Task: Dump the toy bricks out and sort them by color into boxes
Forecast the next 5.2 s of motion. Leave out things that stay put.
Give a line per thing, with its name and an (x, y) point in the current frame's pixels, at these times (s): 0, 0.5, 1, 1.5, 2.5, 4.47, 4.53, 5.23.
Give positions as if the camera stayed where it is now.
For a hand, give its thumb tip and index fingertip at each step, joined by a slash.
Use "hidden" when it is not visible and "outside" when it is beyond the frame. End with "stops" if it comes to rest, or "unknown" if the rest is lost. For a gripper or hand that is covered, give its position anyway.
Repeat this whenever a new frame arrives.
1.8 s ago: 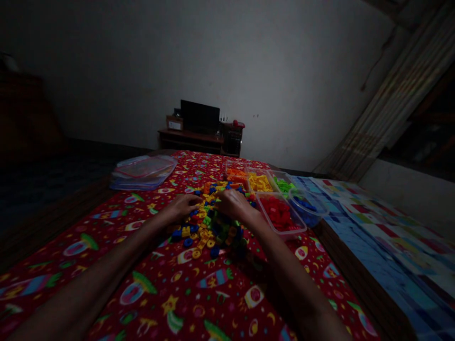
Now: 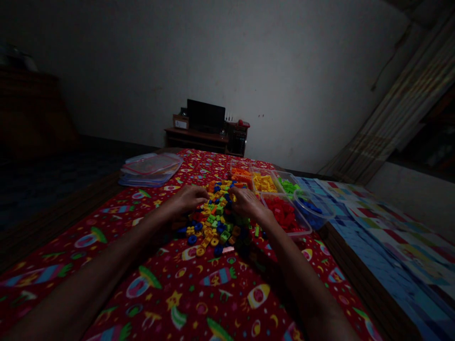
pile of mixed toy bricks: (216, 223) (216, 223) (216, 223) (216, 223) (230, 219) (231, 224) stops
handful of yellow bricks: (233, 197) (228, 199) (223, 201) (261, 179) hidden hidden hidden hidden
left hand: (211, 202)/(210, 201) (204, 214)/(206, 214) (219, 202)/(219, 195) (213, 197)/(211, 197) (222, 214)/(220, 194) unknown
right hand: (235, 204)/(229, 197) (234, 209)/(233, 208) (222, 207)/(218, 203) (259, 178)/(261, 169) (239, 208)/(236, 206) (262, 181)/(261, 183) unknown

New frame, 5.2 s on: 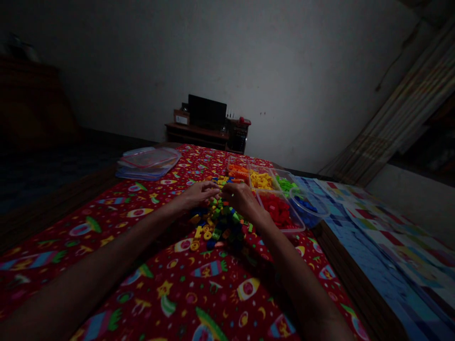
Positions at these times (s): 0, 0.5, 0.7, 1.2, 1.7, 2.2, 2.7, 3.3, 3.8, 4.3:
left hand: (219, 192)/(219, 192) (217, 205)/(215, 207) (221, 196)/(217, 202) (198, 214)/(191, 216) (205, 207)/(207, 209) (219, 195)/(221, 192) (221, 189)/(222, 190) (221, 211)/(222, 211) (218, 203)/(210, 209) (215, 204)/(211, 206)
right hand: (221, 194)/(221, 197) (230, 193)/(229, 196) (222, 202)/(216, 196) (227, 199)/(228, 205) (227, 200)/(226, 205) (218, 203)/(215, 199) (230, 196)/(230, 200) (237, 187)/(238, 195) (232, 193)/(232, 201) (223, 199)/(224, 205)

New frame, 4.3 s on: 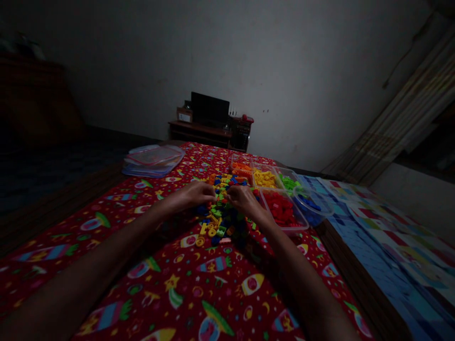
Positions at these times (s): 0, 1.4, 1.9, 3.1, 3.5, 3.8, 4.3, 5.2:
left hand: (219, 202)/(215, 203) (213, 215)/(212, 218) (219, 198)/(220, 193) (203, 227)/(209, 226) (206, 215)/(213, 214) (219, 194)/(218, 191) (207, 223)/(212, 222) (223, 196)/(216, 203)
right hand: (227, 196)/(227, 202) (232, 199)/(228, 200) (221, 200)/(226, 204) (252, 176)/(248, 177) (234, 190)/(233, 196) (220, 199)/(215, 197) (227, 196)/(224, 195) (217, 199)/(215, 194)

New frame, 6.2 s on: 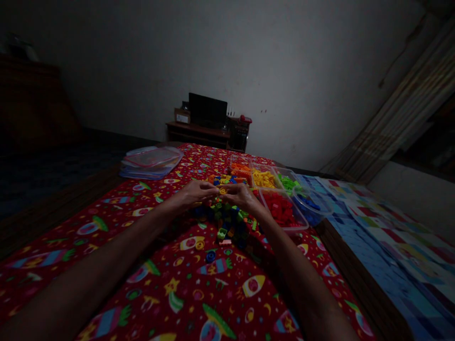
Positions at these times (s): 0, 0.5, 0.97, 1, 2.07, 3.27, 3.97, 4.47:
handful of yellow bricks: (222, 192) (234, 188) (252, 174) (253, 172) hidden hidden hidden hidden
handful of yellow bricks: hidden hidden hidden hidden (194, 198) hidden (199, 193) (221, 192)
left hand: (222, 192)/(218, 197) (224, 190)/(217, 197) (215, 194)/(212, 197) (214, 195)/(212, 197) (192, 205)/(194, 206) unknown
right hand: (217, 195)/(216, 192) (229, 189)/(232, 196) (249, 176)/(250, 182) (251, 173)/(252, 179) (222, 211)/(217, 209) (225, 197)/(219, 197) (223, 198)/(217, 194) (220, 199)/(214, 198)

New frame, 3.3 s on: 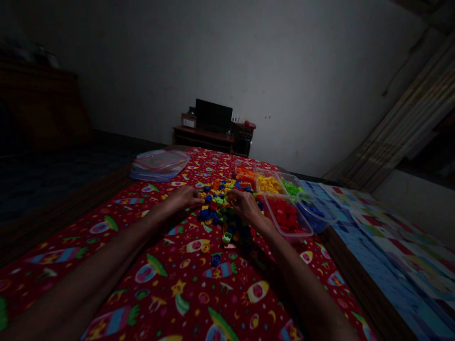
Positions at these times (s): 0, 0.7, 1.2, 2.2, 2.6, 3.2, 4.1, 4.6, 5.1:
pile of mixed toy bricks: (223, 210) (223, 210) (223, 210) (223, 210) (223, 210) (223, 210) (223, 210) (243, 215) (242, 202)
handful of yellow bricks: hidden (205, 196) (227, 196) hidden hidden hidden hidden hidden hidden
right hand: (230, 201)/(225, 201) (229, 201)/(223, 198) (226, 202)/(220, 201) (236, 194)/(233, 198) (229, 200)/(229, 199) (224, 196)/(219, 186) (243, 189)/(241, 184) (248, 199)/(242, 199) (250, 195)/(246, 198)

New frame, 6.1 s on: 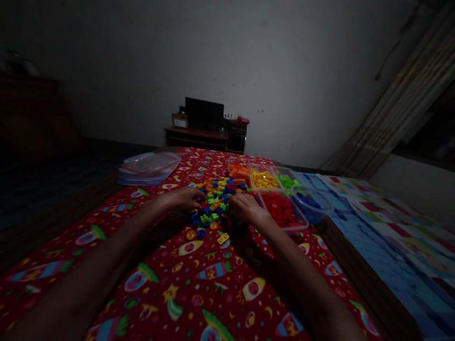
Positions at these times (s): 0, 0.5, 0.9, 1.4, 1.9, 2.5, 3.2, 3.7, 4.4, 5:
handful of blue bricks: hidden hidden (223, 197) (305, 177) hidden hidden hidden hidden hidden hidden
handful of blue bricks: hidden hidden hidden hidden hidden (220, 204) (219, 196) (299, 176) hidden hidden
left hand: (200, 208)/(204, 205) (208, 211)/(209, 211) (223, 203)/(222, 197) (192, 210)/(194, 208) (192, 210)/(199, 211) (195, 204)/(204, 200) (222, 201)/(225, 196) (210, 197)/(216, 196) (223, 201)/(225, 196) (221, 195)/(224, 188)
right hand: (232, 210)/(230, 206) (233, 202)/(230, 201) (224, 206)/(219, 200) (301, 182)/(300, 176) (265, 179)/(261, 181) (221, 212)/(218, 206) (221, 206)/(215, 198) (294, 178)/(295, 174) (250, 189)/(247, 193) (242, 194)/(240, 197)

